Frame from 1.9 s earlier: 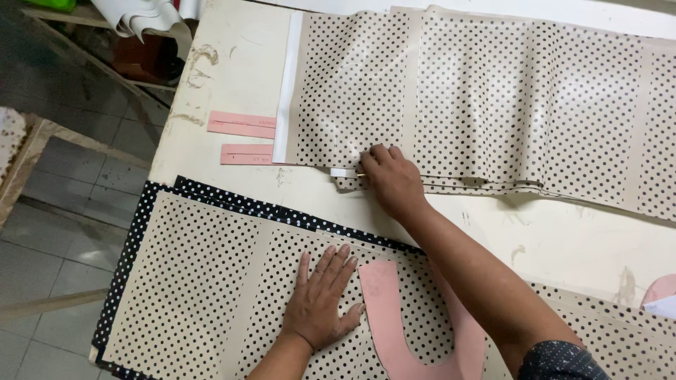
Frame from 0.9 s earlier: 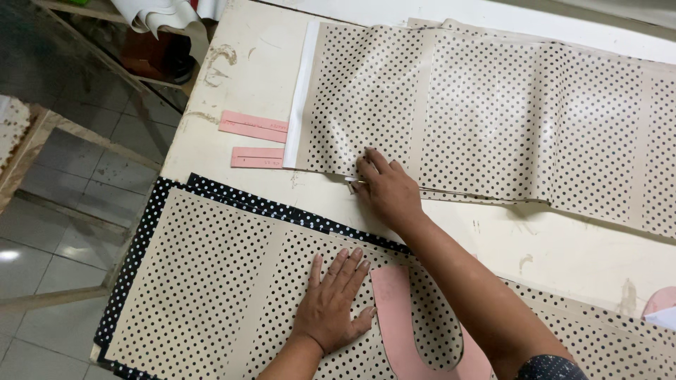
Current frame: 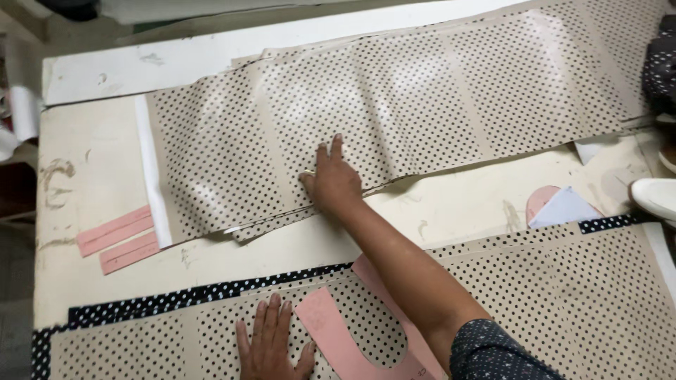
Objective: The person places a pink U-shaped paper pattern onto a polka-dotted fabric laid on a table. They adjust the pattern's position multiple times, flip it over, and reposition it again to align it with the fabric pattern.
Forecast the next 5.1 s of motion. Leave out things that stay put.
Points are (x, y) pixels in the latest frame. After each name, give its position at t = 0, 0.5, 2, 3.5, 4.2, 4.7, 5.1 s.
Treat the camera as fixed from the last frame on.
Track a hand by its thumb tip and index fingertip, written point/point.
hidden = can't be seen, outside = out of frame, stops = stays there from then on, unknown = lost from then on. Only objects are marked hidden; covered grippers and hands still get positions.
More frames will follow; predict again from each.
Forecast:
pink U-shaped paper pattern: (407, 369) (407, 369) (407, 369) (413, 326) (541, 92) (541, 102) (485, 210)
glossy beige polka-dot fabric sheet: (396, 111) (397, 112) (389, 112) (383, 119) stops
left hand: (308, 342)/(281, 304) (304, 333)/(283, 299) (286, 323)/(268, 293) (294, 339)/(272, 303) (294, 343)/(272, 306) (295, 342)/(273, 305) (300, 344)/(276, 303)
right hand: (301, 178)/(325, 143) (377, 123)/(390, 107) (605, 136)/(600, 133) (428, 248)/(424, 243) (572, 184)/(585, 157) (587, 183)/(586, 181) (545, 257)/(528, 244)

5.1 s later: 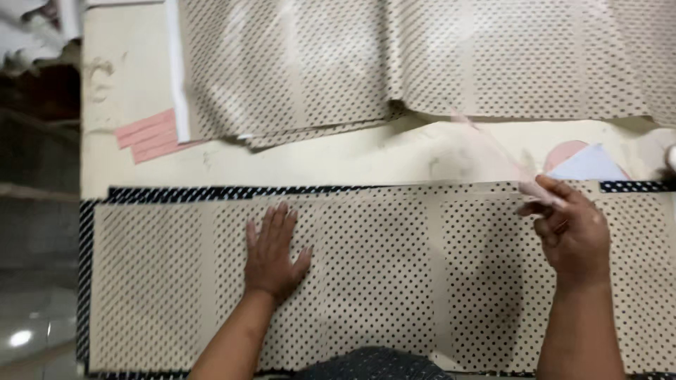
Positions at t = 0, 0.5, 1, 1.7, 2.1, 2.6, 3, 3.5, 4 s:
pink U-shaped paper pattern: (507, 164) (373, 304) (374, 294) (271, 277) (252, 280) (240, 284) stops
thin marking pen: hidden hidden hidden hidden (246, 281) (222, 303) hidden hidden hidden
left hand: (306, 252)/(289, 212) (281, 233)/(282, 205) (143, 338)/(131, 305) (117, 322)/(119, 285) (118, 323)/(120, 287) (125, 326)/(119, 292) (130, 326)/(122, 291) (133, 323)/(127, 287) (131, 327)/(121, 292)
right hand: (556, 198)/(542, 185) (382, 276)/(408, 245) (351, 302)/(395, 287) (249, 278)/(267, 251) (226, 288)/(243, 274) (203, 310)/(217, 284) stops

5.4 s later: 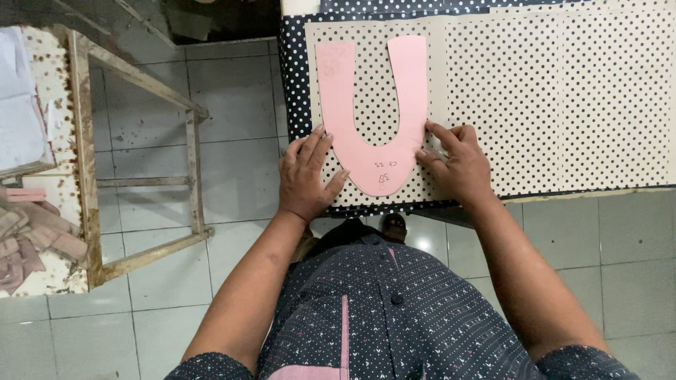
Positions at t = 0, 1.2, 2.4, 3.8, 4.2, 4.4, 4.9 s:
pink U-shaped paper pattern: (378, 161) (379, 172) (377, 183) stops
left hand: (345, 174)/(329, 138) (344, 185)/(330, 149) (346, 198)/(327, 161) (346, 197)/(328, 159) (349, 200)/(330, 162) (351, 203)/(333, 164) (352, 204)/(337, 166)
right hand: (417, 155)/(429, 127) (420, 166)/(432, 136) (420, 181)/(431, 152) (416, 183)/(432, 153) (416, 187)/(431, 162) stops

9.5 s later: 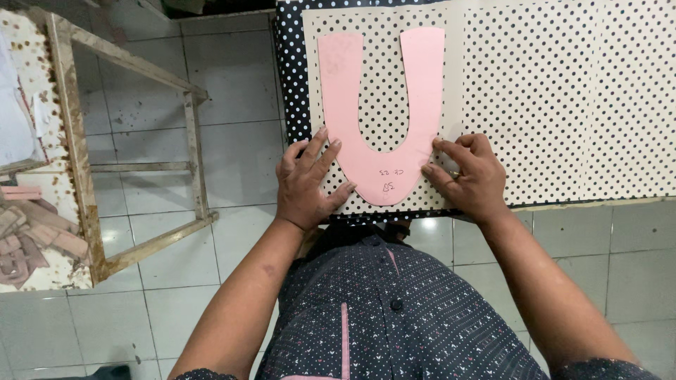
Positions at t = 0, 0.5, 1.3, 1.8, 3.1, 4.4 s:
pink U-shaped paper pattern: (383, 168) (384, 166) (384, 168) (383, 154) (438, 155) (427, 157)
thin marking pen: hidden hidden hidden hidden (365, 130) (357, 29)
left hand: (355, 186)/(338, 146) (354, 184)/(338, 146) (355, 187)/(338, 148) (352, 171)/(338, 129) (406, 165)/(402, 146) (391, 165)/(379, 66)
right hand: (425, 170)/(439, 142) (424, 168)/(439, 141) (425, 171)/(439, 143) (422, 155)/(433, 124) (368, 130)/(365, 121) (350, 16)/(354, 15)

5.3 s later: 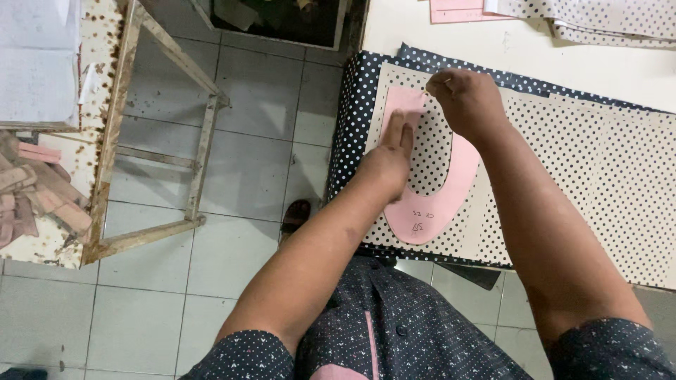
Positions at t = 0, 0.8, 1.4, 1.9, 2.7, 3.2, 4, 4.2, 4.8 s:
pink U-shaped paper pattern: (423, 210) (413, 208) (410, 200) (419, 204) (423, 216) (427, 214) (416, 222) (414, 219) (402, 216)
thin marking pen: (428, 89) (406, 176) (420, 183) (442, 163) (443, 107) (451, 104) (459, 169) (459, 169) (425, 224)
left hand: (388, 182)/(404, 123) (392, 191)/(399, 120) (396, 193)/(389, 132) (397, 176)/(399, 144) (417, 188)/(433, 154) (390, 188)/(443, 158) (384, 192)/(440, 160) (414, 192)/(434, 168) (396, 200)/(422, 188)
right hand: (429, 86)/(431, 84) (412, 178)/(411, 173) (424, 183)/(424, 179) (445, 165)/(448, 162) (447, 106)/(448, 103) (454, 106)/(456, 102) (462, 172)/(464, 169) (462, 173)/(464, 169) (426, 232)/(426, 226)

